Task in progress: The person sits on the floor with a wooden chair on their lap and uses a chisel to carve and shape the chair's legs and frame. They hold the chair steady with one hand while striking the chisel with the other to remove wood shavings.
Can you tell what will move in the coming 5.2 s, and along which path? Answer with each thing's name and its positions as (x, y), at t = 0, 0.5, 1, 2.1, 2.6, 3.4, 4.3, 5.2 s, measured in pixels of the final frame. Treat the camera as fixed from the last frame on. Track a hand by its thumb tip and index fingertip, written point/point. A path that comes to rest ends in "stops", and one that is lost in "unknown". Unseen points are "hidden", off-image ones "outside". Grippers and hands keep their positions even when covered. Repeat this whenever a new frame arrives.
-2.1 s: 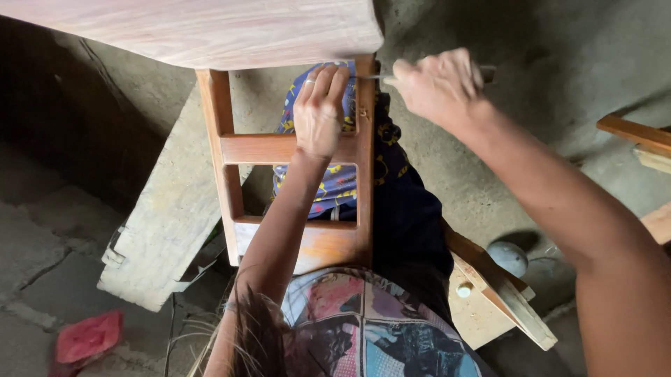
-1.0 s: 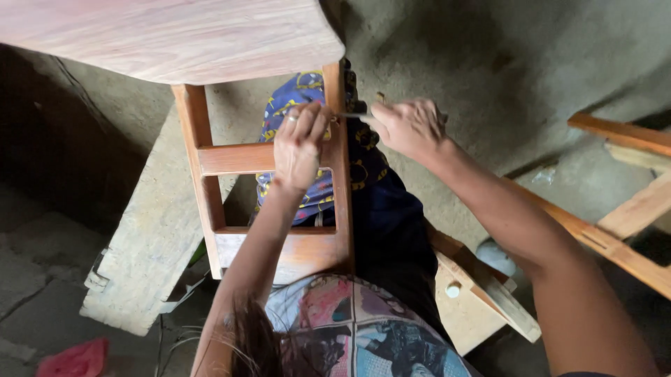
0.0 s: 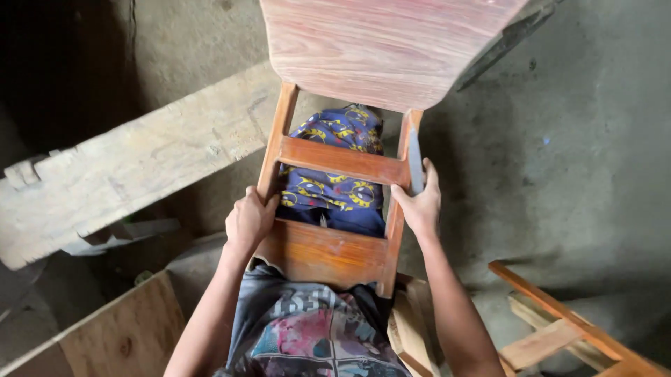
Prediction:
wooden chair with pale reddish seat: (359, 75) (342, 54) stops
knife with pale handle: (416, 173) (304, 79) (299, 69) (303, 90) (300, 67) (291, 116) (313, 92) (304, 80)
left hand: (278, 198)/(258, 202) (231, 105)/(228, 111) (249, 48)/(253, 50) (261, 78)/(262, 81) (264, 59)/(264, 58) (248, 100)/(253, 100) (277, 71)/(272, 69) (268, 65)/(264, 63)
right hand: (393, 188)/(425, 161) (312, 89)/(319, 82) (308, 88)/(325, 79) (312, 101)/(329, 96) (305, 72)/(316, 62) (302, 118)/(313, 108) (325, 110)/(341, 107) (314, 85)/(321, 83)

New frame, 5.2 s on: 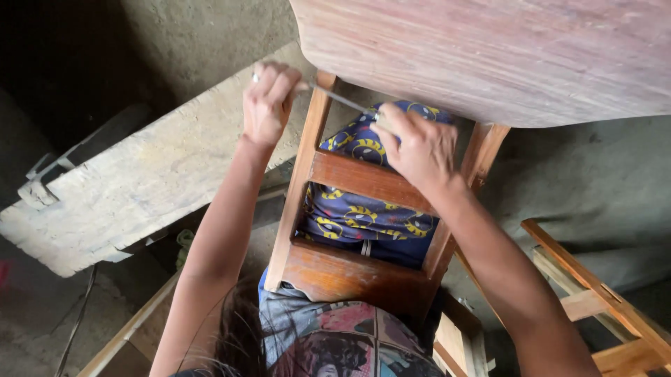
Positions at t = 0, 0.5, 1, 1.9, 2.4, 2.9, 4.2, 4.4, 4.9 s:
knife with pale handle: (359, 108) (340, 149) (323, 82) (294, 138) (318, 95) (288, 196) (313, 162) (322, 119) (336, 83)
left hand: (306, 82)/(299, 74) (274, 131)/(281, 124) (287, 70)/(296, 59) (256, 138)/(265, 132) (294, 92)/(305, 93) (259, 182)/(272, 179) (257, 153)/(267, 148) (260, 111)/(269, 108) (277, 65)/(286, 55)
right hand: (374, 120)/(385, 114) (359, 169)/(356, 162) (339, 101)/(328, 84) (295, 173)/(310, 163) (316, 124)/(330, 114) (284, 220)/(294, 206) (320, 170)/(355, 168) (330, 135)/(365, 138) (345, 92)/(378, 104)

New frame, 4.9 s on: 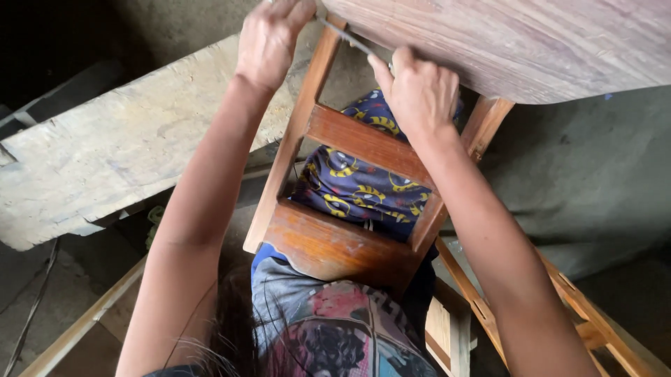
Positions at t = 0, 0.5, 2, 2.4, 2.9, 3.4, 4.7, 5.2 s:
wooden chair with pale reddish seat: (435, 37) (435, 37) (499, 174) (470, 164) (449, 100) (461, 123) outside (624, 216)
knife with pale handle: (362, 48) (340, 122) (361, 253) (332, 246) (353, 53) (354, 109) (467, 245) (435, 268)
left hand: (297, 22)/(309, 11) (272, 99)/(287, 93) (321, 263)/(311, 254) (318, 256)/(286, 225) (298, 240)/(285, 216) (263, 237)/(282, 213) outside outside
right hand: (371, 58)/(404, 75) (349, 133)/(383, 140) (381, 265)/(406, 262) (356, 259)/(375, 256) (374, 72)/(392, 66) (369, 116)/(385, 119) (464, 272)/(466, 259) (436, 287)/(438, 285)

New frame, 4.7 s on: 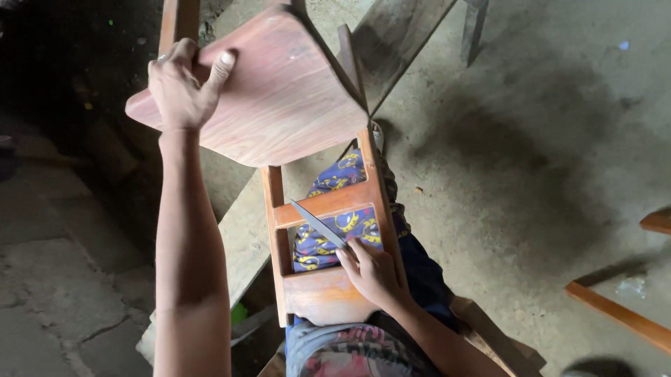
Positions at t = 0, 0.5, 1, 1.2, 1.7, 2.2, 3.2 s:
wooden chair with pale reddish seat: (309, 134) (310, 155) (283, 173) (272, 171) (280, 159) (300, 142) (300, 139)
knife with pale handle: (327, 232) (324, 262) (321, 261) (319, 258) (364, 238) (428, 156) (398, 198)
left hand: (227, 52)/(200, 75) (250, 75)/(207, 79) (213, 67)/(198, 94) (161, 52)/(187, 90) (155, 73)/(166, 99) (291, 63)/(268, 55) outside/(234, 28)
right hand: (340, 253)/(346, 245) (337, 278)/(350, 279) (333, 287)/(346, 286) (330, 285)/(343, 284) (359, 268)/(359, 278) (402, 185)/(411, 197) (373, 224)/(389, 225)

